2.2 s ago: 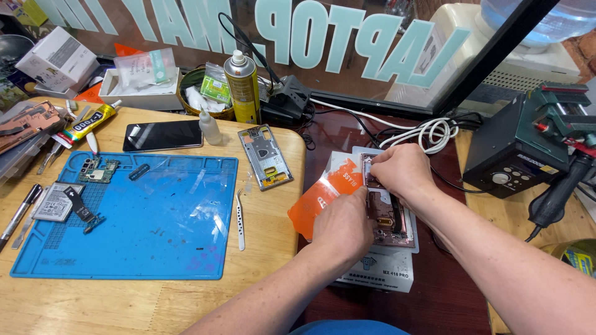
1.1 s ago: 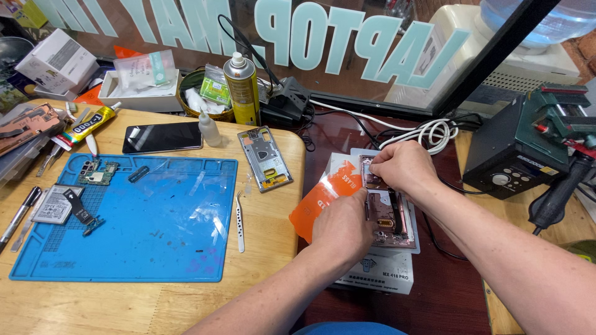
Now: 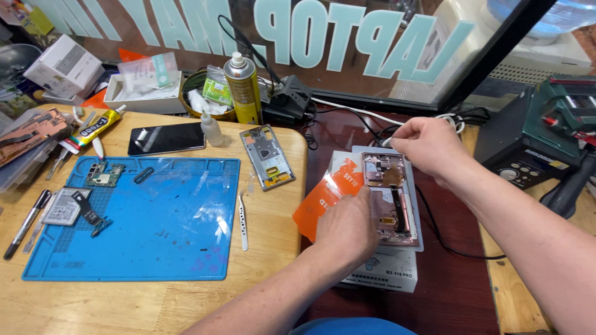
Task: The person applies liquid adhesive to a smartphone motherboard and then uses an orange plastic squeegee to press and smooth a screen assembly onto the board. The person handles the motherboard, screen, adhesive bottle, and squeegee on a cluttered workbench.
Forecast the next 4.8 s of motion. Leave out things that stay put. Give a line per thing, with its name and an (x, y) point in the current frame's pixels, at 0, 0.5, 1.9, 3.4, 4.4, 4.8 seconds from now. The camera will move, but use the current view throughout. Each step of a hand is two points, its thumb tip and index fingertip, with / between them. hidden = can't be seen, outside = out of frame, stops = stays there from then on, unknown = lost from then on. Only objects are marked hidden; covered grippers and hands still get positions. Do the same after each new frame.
black phone screen assembly with bronze frame: (387, 198) (400, 198) (309, 164) (181, 212) (325, 181) (379, 181)
orange plastic sheet squeegee: (324, 195) (330, 193) (351, 157) (240, 239) (378, 239) (431, 222)
left hand: (369, 214)/(362, 198) (385, 210)/(371, 197) (282, 171)/(306, 160) (182, 161)/(158, 158) (370, 138)/(340, 109) (417, 135)/(377, 119)
right hand: (394, 145)/(396, 145) (415, 193)/(415, 195) (383, 142)/(393, 128) (207, 201)/(204, 189) (356, 174)/(362, 170) (405, 167)/(413, 161)

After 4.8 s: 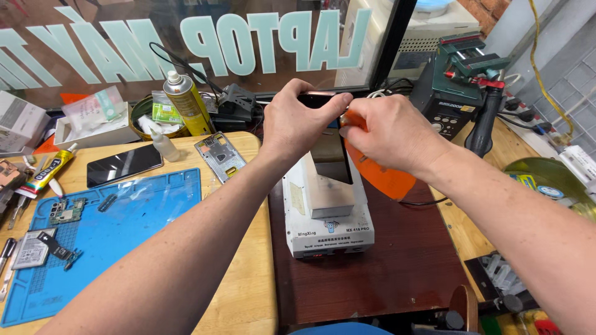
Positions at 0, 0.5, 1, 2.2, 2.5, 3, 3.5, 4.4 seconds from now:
black phone screen assembly with bronze frame: (330, 147) (333, 144) (329, 144) (330, 146) (329, 146) (330, 143) (328, 144) (320, 138)
orange plastic sheet squeegee: (380, 169) (393, 179) (388, 191) (350, 124) (352, 122) (352, 116) (339, 126) (342, 106)
left hand: (348, 102)/(315, 100) (354, 100)/(319, 105) (355, 101)/(316, 108) (329, 91)/(312, 115) (331, 93)/(313, 115) (329, 91)/(311, 115) (321, 88)/(310, 110) (307, 83)/(302, 111)
right hand: (348, 131)/(353, 126) (354, 150)/(360, 143) (351, 148)/(352, 146) (340, 121)/(338, 118) (342, 120)/(341, 117) (341, 115)/(341, 111) (334, 109)/(337, 108) (329, 101)/(326, 103)

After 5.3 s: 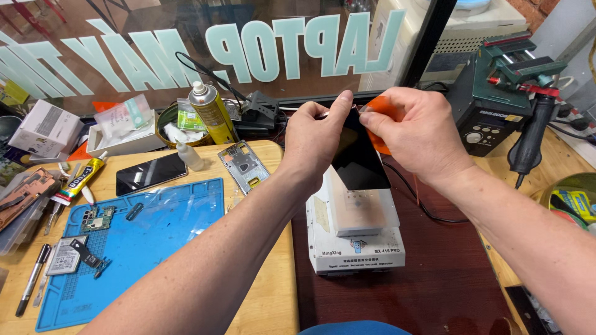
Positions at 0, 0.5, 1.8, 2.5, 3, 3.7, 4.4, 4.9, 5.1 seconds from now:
orange plastic sheet squeegee: (380, 119) (379, 118) (385, 118) (371, 109) (367, 113) (381, 116) (383, 109) (418, 183) (399, 188)
left hand: (349, 94)/(338, 124) (349, 96)/(337, 125) (349, 97)/(339, 125) (348, 97)/(337, 127) (348, 98)/(338, 125) (350, 96)/(338, 124) (351, 95)/(338, 123) (393, 95)/(354, 105) (394, 109)/(357, 118)
right hand: (364, 117)/(362, 119) (365, 120)/(366, 116) (364, 112)/(365, 116) (360, 112)/(369, 110) (363, 108)/(364, 105) (364, 112)/(367, 111) (370, 118)/(369, 109) (388, 148)/(389, 144) (379, 162)/(378, 154)

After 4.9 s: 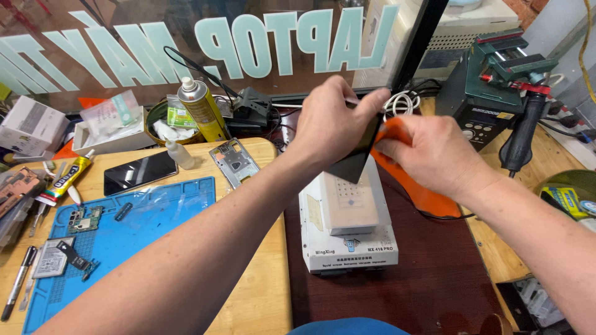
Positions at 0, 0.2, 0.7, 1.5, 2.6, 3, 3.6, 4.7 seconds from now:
black phone screen assembly with bronze frame: (357, 153) (351, 153) (353, 149) (353, 151) (349, 161) (323, 175) (321, 178) (291, 158)
orange plastic sheet squeegee: (410, 179) (390, 184) (395, 208) (388, 214) (376, 224) (369, 235) (366, 233) (326, 153)
left hand: (384, 90)/(345, 99) (385, 104)/(348, 113) (385, 101)/(346, 116) (385, 101)/(349, 115) (383, 115)/(348, 123) (318, 177)/(303, 128) (312, 190)/(295, 130) (287, 118)/(243, 118)
right hand: (379, 144)/(380, 140) (371, 158)/(369, 150) (364, 162)/(364, 159) (363, 167)/(363, 162) (360, 178)/(365, 177) (354, 196)/(358, 190) (352, 196)/(357, 192) (319, 161)/(314, 151)

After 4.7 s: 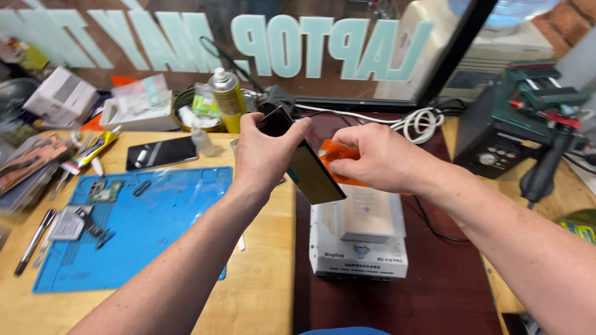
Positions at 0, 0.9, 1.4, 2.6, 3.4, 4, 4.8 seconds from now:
black phone screen assembly with bronze frame: (305, 163) (148, 224) (158, 219) (162, 240) (143, 215) (154, 214) (167, 210)
orange plastic sheet squeegee: (341, 162) (184, 190) (181, 192) (195, 205) (178, 196) (206, 226) (205, 269)
small translucent dropper bottle: (202, 141) (186, 138) (178, 208) (209, 233) (211, 144) (182, 151) (182, 151)
left hand: (307, 124)/(263, 119) (112, 191)/(111, 214) (131, 184)/(122, 203) (129, 202)/(116, 223) (124, 183)/(113, 195) (151, 178)/(133, 175) (184, 205)/(162, 174)
right hand: (333, 168)/(329, 159) (184, 137)/(186, 124) (172, 203)/(188, 201) (191, 224)/(209, 229) (213, 150)/(224, 129) (176, 212)/(192, 208) (194, 225)/(201, 226)

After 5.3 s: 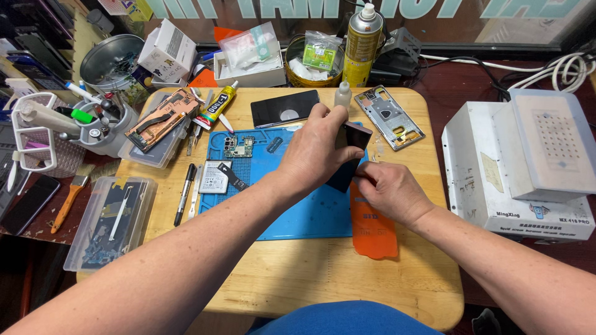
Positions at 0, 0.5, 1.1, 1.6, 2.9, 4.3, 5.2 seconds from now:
black phone screen assembly with bronze frame: (349, 162) (349, 161) (350, 161) (348, 160) (340, 211) (343, 209) (343, 207)
orange plastic sheet squeegee: (372, 221) (372, 221) (373, 214) (393, 194) (397, 211) (415, 185) (419, 169)
left hand: (359, 156)/(343, 121) (357, 155)/(342, 122) (358, 152)/(342, 122) (356, 153)/(342, 120) (370, 202)/(344, 173) (371, 202)/(336, 167) (370, 200)/(335, 167)
right hand: (358, 179)/(358, 179) (358, 179)/(358, 177) (363, 166)/(364, 169) (369, 143)/(371, 144) (371, 168)/(368, 175) (368, 163)/(369, 166) (370, 160)/(374, 164)

